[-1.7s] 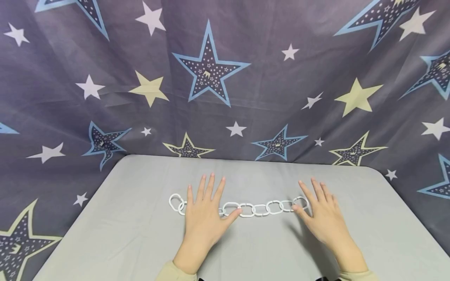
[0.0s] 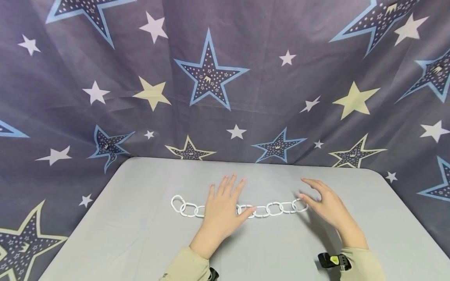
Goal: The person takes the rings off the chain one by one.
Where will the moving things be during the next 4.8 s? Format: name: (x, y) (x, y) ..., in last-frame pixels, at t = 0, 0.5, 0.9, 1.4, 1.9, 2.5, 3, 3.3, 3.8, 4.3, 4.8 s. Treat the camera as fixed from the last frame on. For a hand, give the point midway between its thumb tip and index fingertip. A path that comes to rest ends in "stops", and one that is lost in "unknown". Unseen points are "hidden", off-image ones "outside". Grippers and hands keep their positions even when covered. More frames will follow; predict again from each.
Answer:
left hand: (246, 191) (261, 189) (270, 191) (277, 195) (282, 194) (282, 201) (282, 204) (282, 205) (286, 203) (287, 201) (282, 200)
right hand: (295, 186) (295, 188) (296, 190) (296, 193) (296, 196) (296, 199) (296, 202) (298, 205) (300, 200) (299, 197) (297, 197)

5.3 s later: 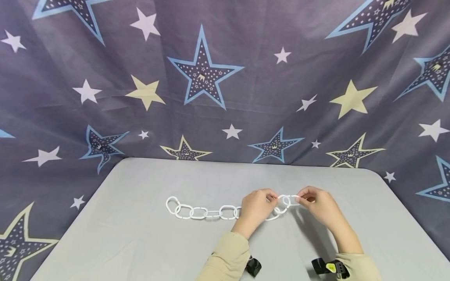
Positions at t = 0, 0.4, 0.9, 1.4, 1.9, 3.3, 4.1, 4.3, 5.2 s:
white plastic ring: (292, 201) (293, 201) (290, 203) (289, 204) (288, 205) (292, 205) (303, 202) (306, 199) (309, 193)
right hand: (291, 198) (290, 198) (287, 201) (287, 202) (286, 203) (290, 201) (300, 195) (305, 191) (311, 188)

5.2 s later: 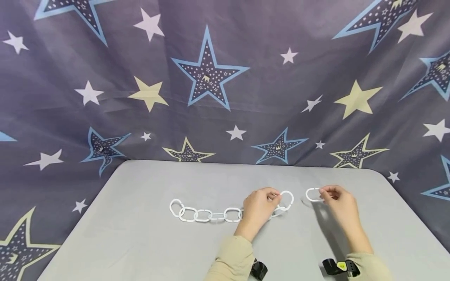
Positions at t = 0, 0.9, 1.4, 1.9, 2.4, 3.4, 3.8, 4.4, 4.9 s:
right hand: (316, 189) (312, 183) (311, 185) (309, 186) (310, 186) (297, 196) (287, 203) (279, 207) (277, 207)

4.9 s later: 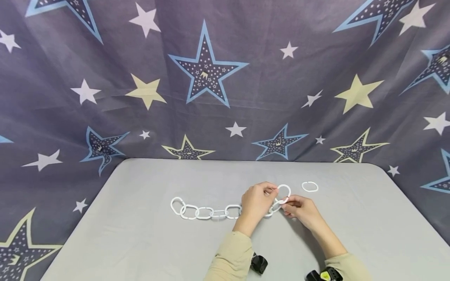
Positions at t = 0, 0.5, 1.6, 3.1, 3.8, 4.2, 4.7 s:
white plastic ring: (283, 194) (279, 195) (274, 196) (267, 198) (266, 198) (265, 195) (266, 189)
left hand: (273, 188) (269, 188) (265, 192) (262, 195) (260, 193) (258, 190) (259, 183)

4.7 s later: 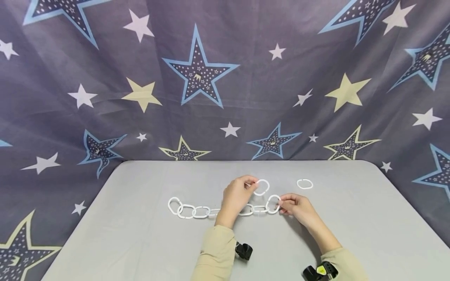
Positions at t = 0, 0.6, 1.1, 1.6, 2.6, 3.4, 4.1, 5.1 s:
white plastic chain: (216, 212) (214, 212) (237, 210) (241, 210) (208, 212) (201, 211) (230, 211) (211, 212)
white plastic ring: (261, 187) (262, 187) (267, 188) (271, 188) (283, 186) stops
left hand: (254, 182) (255, 182) (263, 182) (267, 182) (277, 183) (274, 178) (264, 185) (257, 203)

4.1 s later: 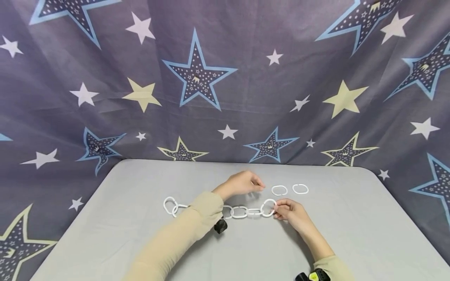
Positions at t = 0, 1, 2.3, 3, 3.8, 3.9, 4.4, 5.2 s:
white plastic chain: (225, 212) (206, 213) (208, 213) (203, 213) (200, 212) (200, 212) (198, 211) (216, 215)
white plastic ring: (269, 208) (269, 207) (268, 205) (265, 206) (261, 207) stops
left hand: (259, 188) (251, 206) (253, 207) (253, 204) (250, 202) (250, 201) (248, 199) (245, 198)
right hand: (269, 205) (269, 205) (269, 204) (266, 204) (262, 205) (262, 205) (260, 208) (259, 209)

